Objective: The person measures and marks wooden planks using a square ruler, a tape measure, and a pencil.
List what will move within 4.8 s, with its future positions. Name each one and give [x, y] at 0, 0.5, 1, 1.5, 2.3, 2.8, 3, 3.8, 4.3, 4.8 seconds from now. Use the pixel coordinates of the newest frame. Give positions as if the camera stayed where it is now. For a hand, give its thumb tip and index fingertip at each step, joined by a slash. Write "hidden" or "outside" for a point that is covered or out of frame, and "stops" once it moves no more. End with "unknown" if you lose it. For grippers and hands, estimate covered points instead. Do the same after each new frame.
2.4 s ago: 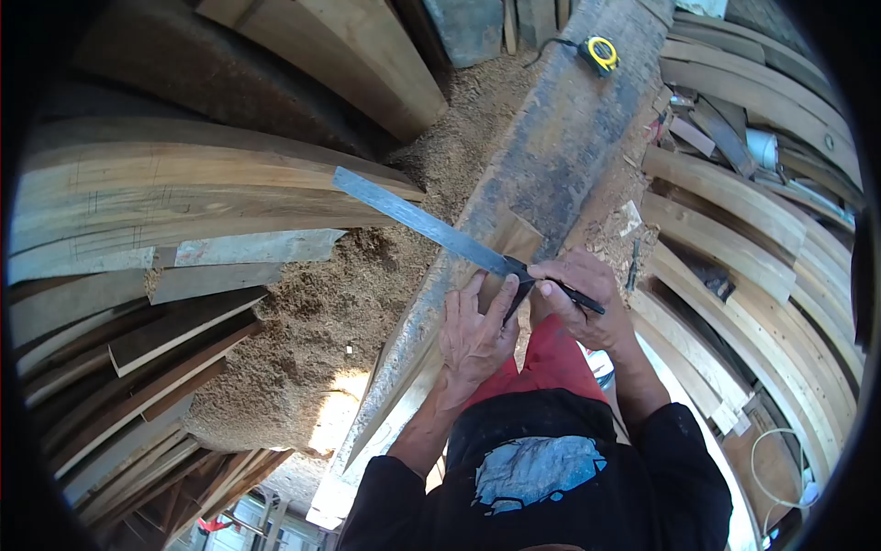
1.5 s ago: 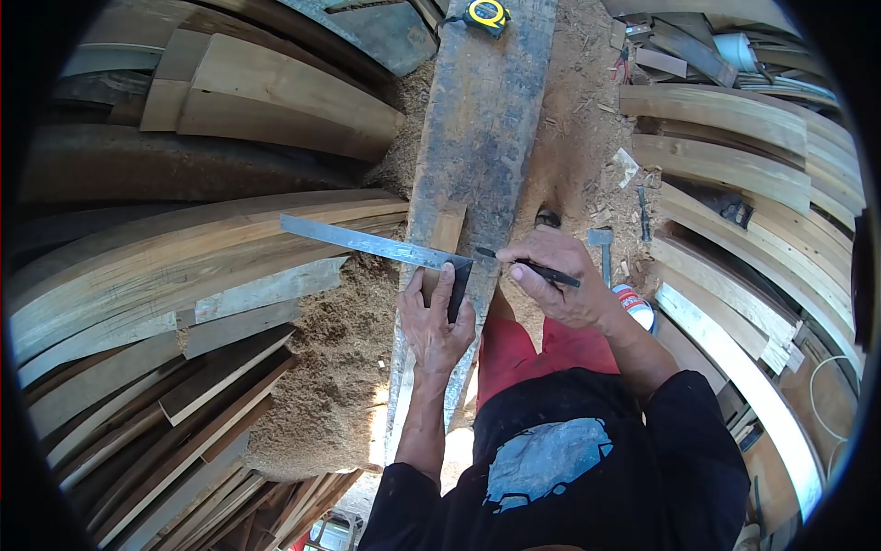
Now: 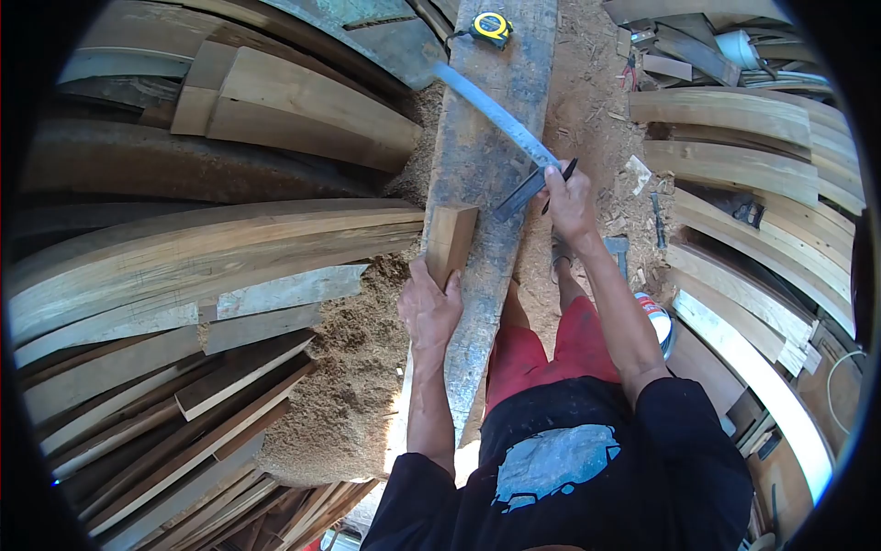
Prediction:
metal try square with black handle: [516, 134] [487, 125] stops
black pencil: [560, 185] [558, 205] [529, 271] [422, 389] [378, 490] [416, 451] [411, 441] [396, 407] [409, 384] [422, 356]
short light wooden plank: [435, 310] [423, 329] [425, 332] [300, 347] outside [297, 550] [307, 546] [399, 456] [401, 423] [402, 400]
left hand: [457, 276]/[423, 263] [444, 273]/[408, 259] [413, 348]/[395, 340] [266, 426]/[277, 371] outside outside outside [402, 503]/[403, 471] [403, 442]/[373, 441] [430, 394]/[396, 377]
right hand: [550, 165]/[544, 179] [549, 202]/[545, 202] [513, 275]/[526, 279] [413, 433]/[403, 377] [389, 511]/[366, 477] [425, 466]/[401, 444] [429, 457]/[406, 433] [412, 410]/[392, 401] [422, 385]/[405, 372] [399, 367]/[404, 331]

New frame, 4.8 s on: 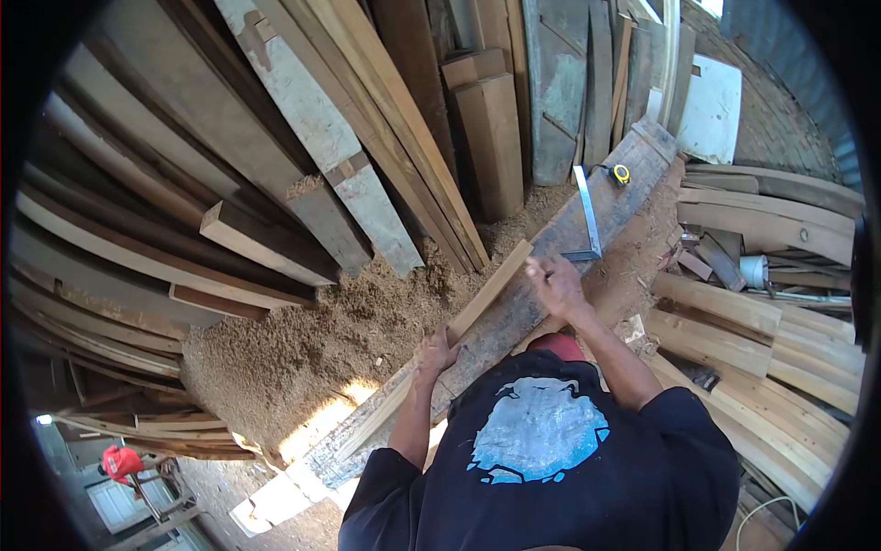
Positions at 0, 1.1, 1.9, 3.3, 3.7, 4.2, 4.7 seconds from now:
left hand: [462, 349]/[442, 325] [439, 326]/[417, 338] [442, 326]/[428, 337] stops
right hand: [532, 268]/[534, 260] [521, 279]/[521, 275] stops

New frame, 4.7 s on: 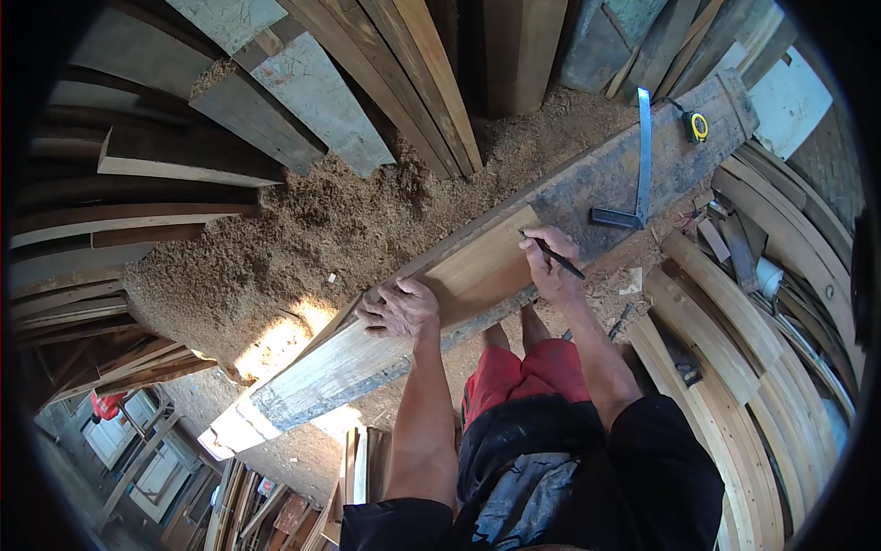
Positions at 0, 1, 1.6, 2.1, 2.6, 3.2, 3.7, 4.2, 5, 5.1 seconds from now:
black pencil: [553, 255] [594, 258] [573, 179] [558, 167] [560, 169] [559, 170] [696, 117] [683, 107] [599, 142] [600, 142]
yellow and black tape measure: [695, 127] [695, 127] [695, 127] [695, 127] [695, 127] [695, 127] [689, 113] [682, 97] [577, 126] [577, 132]
left hand: [402, 281]/[384, 287] [402, 280]/[388, 288] [402, 280]/[388, 287] [401, 281]/[384, 289] [403, 279]/[386, 289] [403, 281]/[387, 289] [402, 272]/[377, 276] [584, 145]/[550, 136] [575, 121]/[568, 128] [576, 125]/[568, 132]
right hand: [529, 242]/[530, 238] [581, 226]/[573, 213] [569, 161]/[572, 142] [559, 160]/[560, 146] [560, 156]/[562, 151] [555, 150]/[565, 151] [694, 111]/[714, 97] [675, 104]/[679, 92] [583, 141]/[570, 116] [588, 143]/[576, 119]

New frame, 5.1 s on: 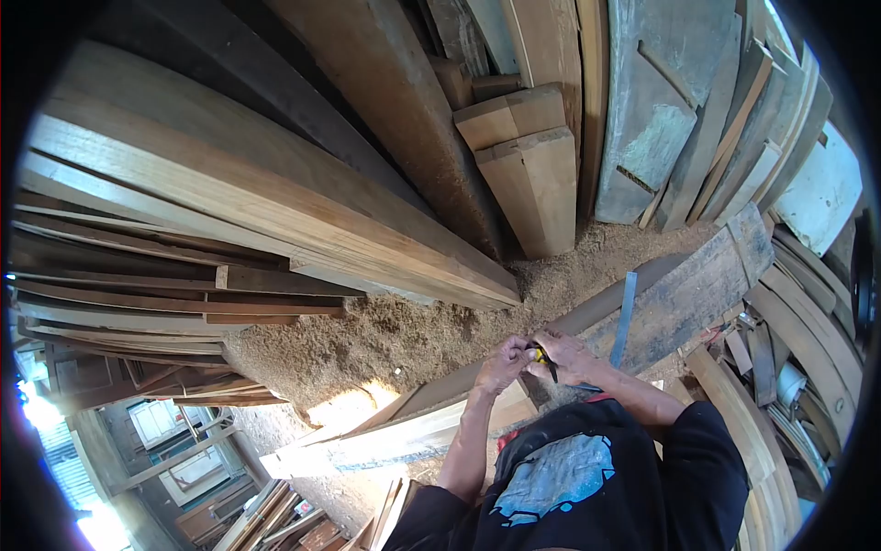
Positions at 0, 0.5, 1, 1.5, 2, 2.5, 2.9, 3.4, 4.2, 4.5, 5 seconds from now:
black pencil: [548, 362] [561, 336] [507, 304] [499, 297] [491, 305] [486, 314] [487, 310] [502, 302] [626, 324] [573, 302] [595, 313]
yellow and black tape measure: [535, 353] [547, 338] [497, 318] [488, 308] [485, 303] [482, 310] [483, 306] [492, 304] [600, 336] [545, 317] [566, 328]
long wide wooden plank: [255, 172] [255, 172] [255, 172] [255, 172] [255, 172] [255, 172] [255, 172] [255, 172] [255, 172] [255, 172] [162, 136]
left hand: [534, 349]/[532, 349] [446, 291]/[403, 281] [385, 224]/[334, 247] [385, 220]/[322, 247] [394, 215]/[328, 241] [393, 215]/[327, 238] [393, 214]/[328, 238] [385, 222]/[332, 245] [255, 120]/[236, 103] [174, 174]/[128, 205] [206, 161]/[171, 196]
right hand: [535, 368]/[539, 341] [541, 333]/[539, 327] [490, 294]/[490, 302] [486, 286]/[487, 296] [479, 292]/[483, 302] [473, 302]/[478, 306] [477, 296]/[481, 304] [485, 292]/[487, 292] [609, 312]/[604, 311] [545, 293]/[541, 279] [569, 306]/[563, 301]

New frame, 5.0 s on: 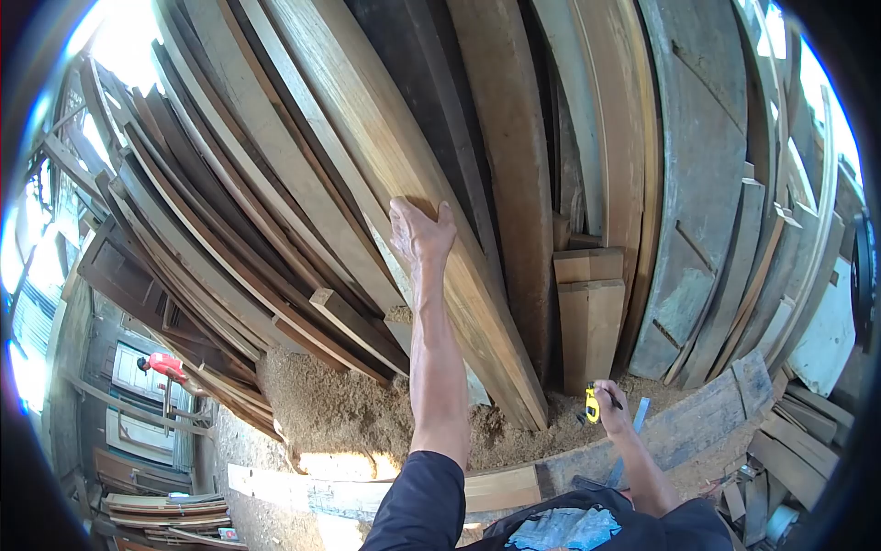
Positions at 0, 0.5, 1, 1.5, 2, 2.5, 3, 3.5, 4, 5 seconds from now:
black pencil: [614, 399] [614, 352] [454, 412] [437, 424] [544, 284] [371, 363] [379, 330] [382, 322] [520, 376] [590, 435]
yellow and black tape measure: [592, 405] [589, 353] [426, 403] [415, 405] [523, 271] [335, 356] [353, 314] [359, 304] [499, 363] [585, 422]
long wide wooden plank: [406, 172] [320, 190] [192, 338] [204, 342] [274, 273] [272, 277] [231, 280] [227, 281] [266, 259] [417, 216]
left hand: [444, 207]/[410, 209] [436, 356]/[397, 356] [405, 502]/[389, 489] [402, 488]/[389, 473] [400, 441]/[389, 422] [403, 439]/[393, 436] [401, 437]/[385, 413] [398, 434]/[381, 412] [405, 393]/[384, 374] [455, 254]/[427, 244]
right hand: [597, 389]/[593, 389] [585, 349]/[580, 330] [440, 421]/[385, 381] [411, 403]/[352, 397] [528, 289]/[487, 257] [373, 348]/[293, 346] [369, 324]/[306, 312] [369, 316]/[307, 301] [497, 384]/[475, 347] [580, 433]/[580, 412]

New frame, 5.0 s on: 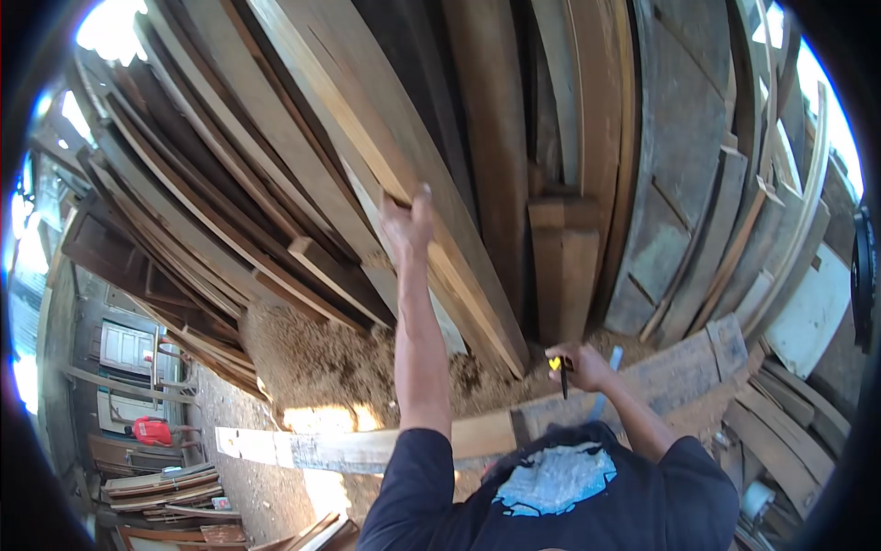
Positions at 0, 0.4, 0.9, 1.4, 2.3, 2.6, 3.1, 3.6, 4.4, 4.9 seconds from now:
black pencil: [563, 377] [627, 379] [642, 397] [587, 432] [509, 441] [503, 441] stops
yellow and black tape measure: [557, 364] [628, 365] [651, 388] [649, 396] stops
long wide wooden plank: [392, 158] [443, 204] [472, 253] [490, 323] stops
left hand: [427, 188]/[401, 181] [436, 162]/[375, 153] [433, 162]/[388, 145] [420, 420]/[396, 423] [407, 440]/[399, 457] stops
right hand: [552, 375]/[552, 353] [622, 370]/[626, 356] [646, 390]/[661, 376] [580, 418]/[595, 404] [498, 432]/[502, 428] [492, 433]/[495, 429] stops

